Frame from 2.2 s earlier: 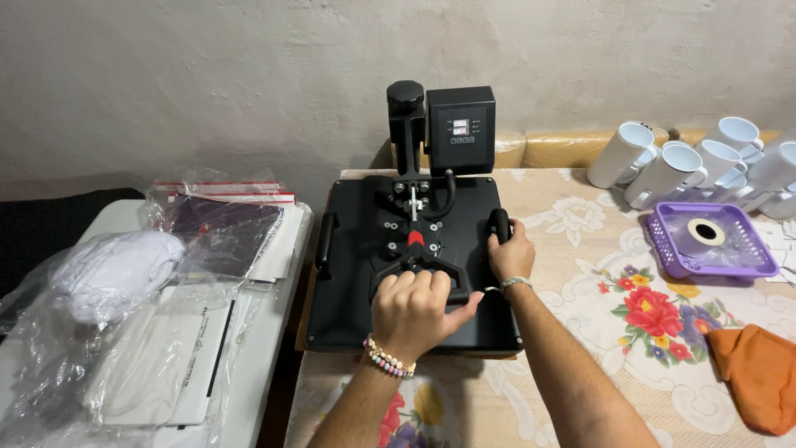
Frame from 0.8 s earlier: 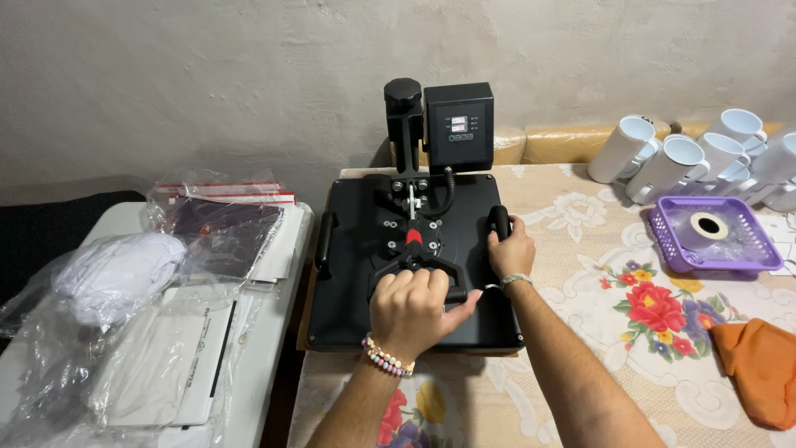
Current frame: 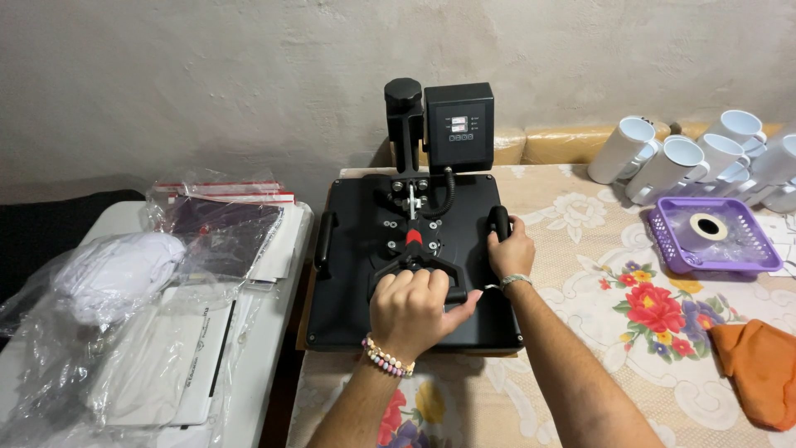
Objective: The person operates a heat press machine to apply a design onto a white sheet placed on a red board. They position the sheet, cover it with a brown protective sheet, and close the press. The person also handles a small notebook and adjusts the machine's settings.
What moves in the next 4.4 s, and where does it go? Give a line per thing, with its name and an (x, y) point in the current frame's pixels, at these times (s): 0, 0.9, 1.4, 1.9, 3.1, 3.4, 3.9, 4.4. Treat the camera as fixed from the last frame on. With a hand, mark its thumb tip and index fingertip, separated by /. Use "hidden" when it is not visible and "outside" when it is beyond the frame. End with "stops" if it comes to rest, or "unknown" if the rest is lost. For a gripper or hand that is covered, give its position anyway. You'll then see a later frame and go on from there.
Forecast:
left hand: (478, 294)/(433, 300) (478, 294)/(433, 299) (477, 290)/(433, 299) (476, 285)/(435, 300) (477, 279)/(441, 300) (476, 282)/(439, 298) (472, 296)/(438, 299) (436, 302)/(432, 302)

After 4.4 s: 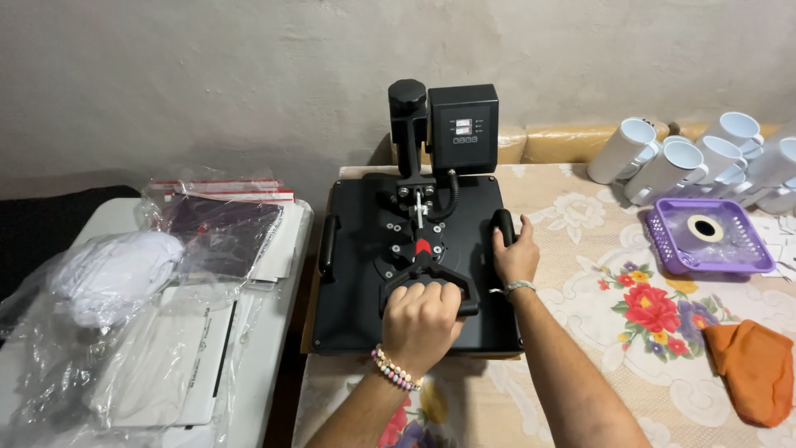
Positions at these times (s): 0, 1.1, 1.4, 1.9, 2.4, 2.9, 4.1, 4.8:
left hand: (446, 311)/(444, 312) (448, 308)/(442, 312) (450, 306)/(442, 313) (453, 305)/(443, 312) (453, 302)/(443, 312) (464, 295)/(444, 311) stops

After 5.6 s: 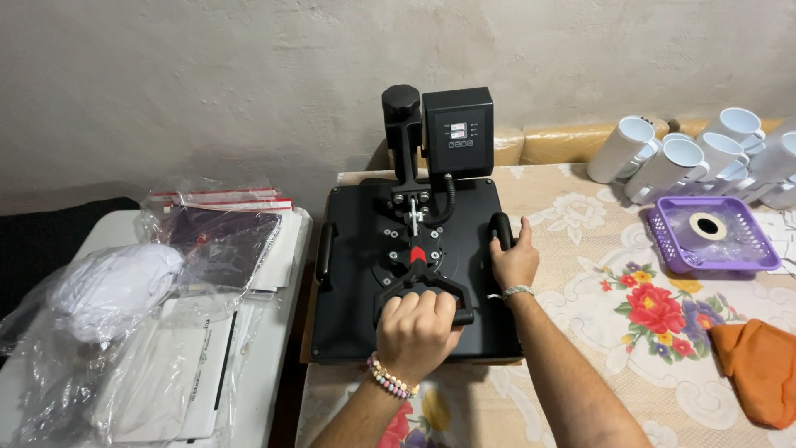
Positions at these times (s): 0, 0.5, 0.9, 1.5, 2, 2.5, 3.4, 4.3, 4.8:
right hand: (495, 238)/(524, 217) (495, 237)/(524, 217) (496, 238)/(509, 223) stops

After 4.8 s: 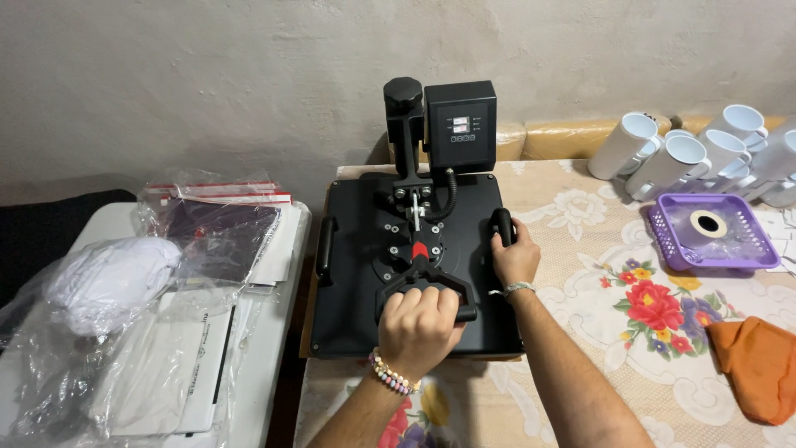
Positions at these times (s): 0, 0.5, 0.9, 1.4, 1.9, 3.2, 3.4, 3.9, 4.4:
left hand: (461, 307)/(441, 318) (461, 304)/(441, 320) (455, 305)/(445, 317) (505, 327)/(453, 321) (504, 346)/(455, 304) (348, 236)/(323, 221) (345, 235)/(324, 220) (339, 240)/(327, 222) (337, 239)/(326, 236)
right hand: (497, 235)/(511, 219) (497, 235)/(512, 219) (496, 233)/(511, 219) (493, 232)/(508, 216) (493, 288)/(527, 239) (400, 300)/(406, 278) (393, 314)/(405, 278) (404, 301)/(399, 274) (401, 304)/(395, 281)

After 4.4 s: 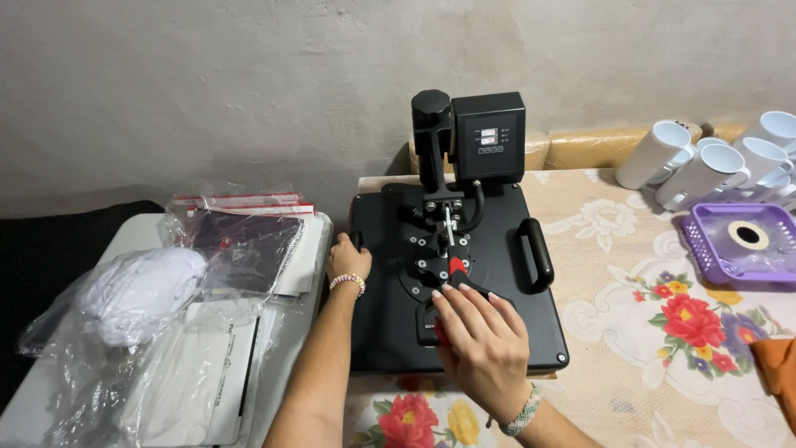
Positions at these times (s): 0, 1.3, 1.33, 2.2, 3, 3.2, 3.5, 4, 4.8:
right hand: (440, 320)/(432, 296) (443, 322)/(437, 297) (443, 321)/(437, 297) (460, 309)/(442, 287) (451, 314)/(442, 289) stops

